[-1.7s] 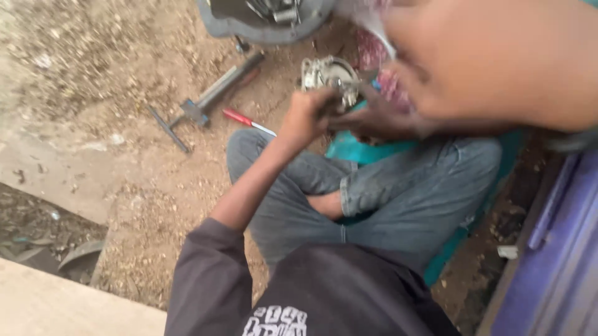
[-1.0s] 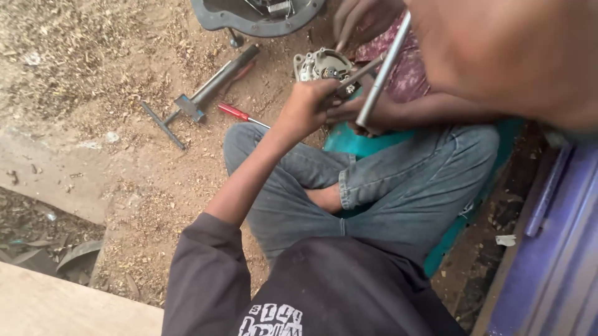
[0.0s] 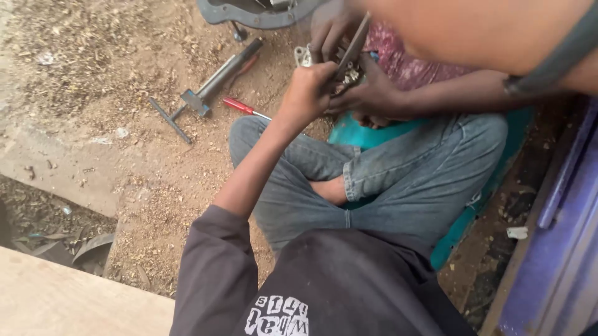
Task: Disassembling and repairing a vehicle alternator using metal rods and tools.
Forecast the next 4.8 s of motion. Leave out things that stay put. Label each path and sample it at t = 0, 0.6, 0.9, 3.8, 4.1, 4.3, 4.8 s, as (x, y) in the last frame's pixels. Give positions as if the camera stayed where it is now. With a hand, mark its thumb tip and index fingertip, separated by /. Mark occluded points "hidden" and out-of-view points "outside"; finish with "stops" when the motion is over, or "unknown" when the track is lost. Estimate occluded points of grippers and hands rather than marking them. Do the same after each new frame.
steel T-handle socket wrench: (353, 49) (347, 52) (342, 72) (335, 91) (333, 43) (340, 45) (333, 47)
left hand: (336, 83)/(332, 78) (331, 85)/(331, 81) (339, 95)/(334, 84) (324, 95)/(328, 84) (319, 86)/(321, 79) (321, 85)/(323, 77) (308, 67)/outside
right hand: (329, 102)/(336, 60) (335, 110)/(346, 70) (338, 109)/(349, 71) unknown

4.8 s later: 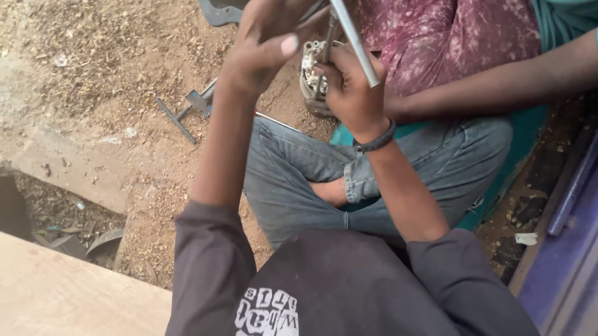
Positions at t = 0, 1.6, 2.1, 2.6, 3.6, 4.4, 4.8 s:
steel T-handle socket wrench: (332, 37) (346, 102) (319, 72) (358, 30) (345, 18) outside (354, 6)
left hand: (304, 56)/outside (375, 13)/(368, 18) (340, 30)/(340, 45) outside/(349, 46) outside/(349, 58) (362, 18)/outside outside
right hand: (318, 62)/(324, 58) (325, 90)/(341, 51) (308, 89)/(309, 82) (312, 93)/(318, 78) (317, 91)/(312, 82) (318, 77)/(309, 68) (317, 75)/(318, 66)

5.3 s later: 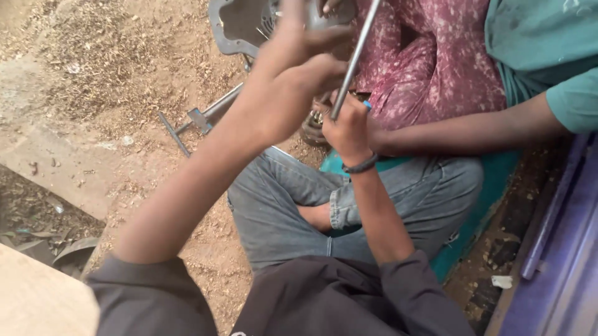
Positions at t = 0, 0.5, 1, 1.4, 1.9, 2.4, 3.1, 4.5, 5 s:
steel T-handle socket wrench: (349, 75) (334, 70) (341, 79) (340, 78) (343, 88) (340, 76) (331, 79) (373, 232) (368, 235)
thin metal bolt: hidden hidden hidden hidden hidden hidden (298, 132) (293, 165) (293, 166)
left hand: (332, 68)/outside (318, 96)/(322, 83) (320, 107)/(330, 89) (339, 103)/(328, 62) (331, 110)/(339, 94) (336, 100)/(320, 90) (302, 132)/(297, 121) (296, 166)/(295, 163) (296, 168)/(296, 164)
right hand: (318, 108)/(326, 101) (316, 111)/(318, 97) (317, 114)/(324, 107) (313, 119)/(322, 88) (303, 133)/(315, 102) (308, 126)/(323, 101) (329, 91)/(319, 83) (391, 255)/(391, 252) (398, 258)/(390, 254)

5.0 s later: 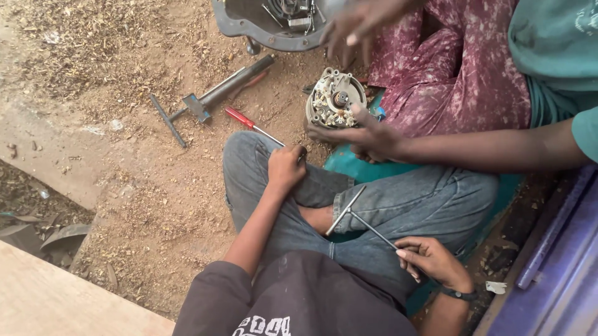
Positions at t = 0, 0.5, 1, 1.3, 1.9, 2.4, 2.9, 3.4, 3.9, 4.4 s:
steel T-handle socket wrench: (372, 229) (375, 235) (376, 239) (375, 240) (375, 238) (379, 232) stops
alternator front housing with rotor: (335, 103) (335, 103) (335, 103) (335, 103) (335, 103) (335, 103) (335, 103) (335, 103) (331, 94) (344, 91)
left hand: (303, 157)/(303, 153) (304, 158)/(304, 153) (304, 157)/(304, 153) (305, 158)/(305, 153) (307, 159)/(306, 154) (307, 160)/(303, 155) (307, 154)/(306, 149) (277, 105)/(264, 60) (266, 93)/(280, 44) (295, 97)/(294, 46)

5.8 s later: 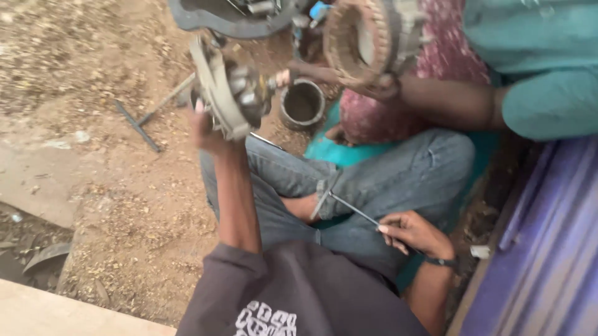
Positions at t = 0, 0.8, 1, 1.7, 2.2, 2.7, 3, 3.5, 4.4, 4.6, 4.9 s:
steel T-handle socket wrench: (359, 212) (319, 213) (300, 216) (315, 235) stops
alternator front housing with rotor: (229, 91) (229, 142) (241, 142) (252, 166) (257, 171) (263, 171) (265, 171) (269, 173) (282, 170) (285, 169) (287, 169)
left hand: (201, 110)/(207, 79) (199, 158)/(212, 128) (199, 191)/(211, 165) (212, 171)/(228, 146) (236, 156)/(254, 131) (243, 157)/(259, 135) (245, 158)/(261, 136) (248, 161)/(267, 141) (257, 160)/(279, 143) (261, 160)/(281, 144) (263, 160)/(283, 143)
right hand: (382, 230)/(378, 234) (331, 224)/(333, 216) (322, 228)/(320, 222) (280, 194)/(271, 159) (280, 196)/(275, 168) (284, 193)/(282, 165) (288, 193)/(286, 163) (295, 189)/(290, 164) (310, 187)/(310, 163) (314, 186)/(317, 164) (319, 187)/(321, 163)

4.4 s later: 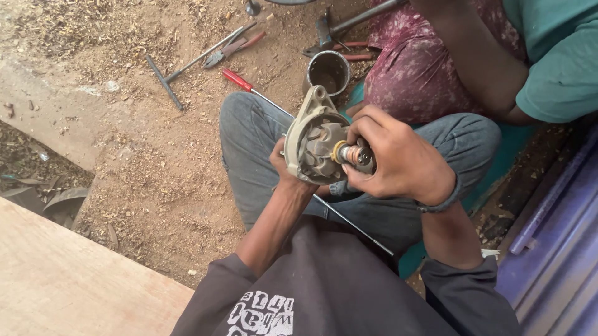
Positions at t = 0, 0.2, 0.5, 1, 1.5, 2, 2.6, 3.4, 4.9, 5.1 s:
alternator front housing with rotor: (321, 144) (324, 144) (326, 144) (330, 145) (328, 146) (329, 146) (317, 152) (323, 151) (312, 62) (314, 62)
left hand: (289, 136)/(313, 121) (293, 136)/(315, 123) (295, 136)/(317, 122) (298, 137)/(320, 125) (298, 137)/(320, 127) (300, 136)/(321, 125) (292, 141)/(310, 130) (302, 138)/(321, 134) stops
right hand: (348, 165)/(354, 139) (353, 164)/(360, 141) (357, 166)/(365, 142) (364, 170)/(367, 145) (361, 167)/(354, 136) (360, 174)/(349, 156) (335, 169)/(334, 157) (336, 164)/(334, 153) (322, 56)/(322, 44) (328, 60)/(327, 46)

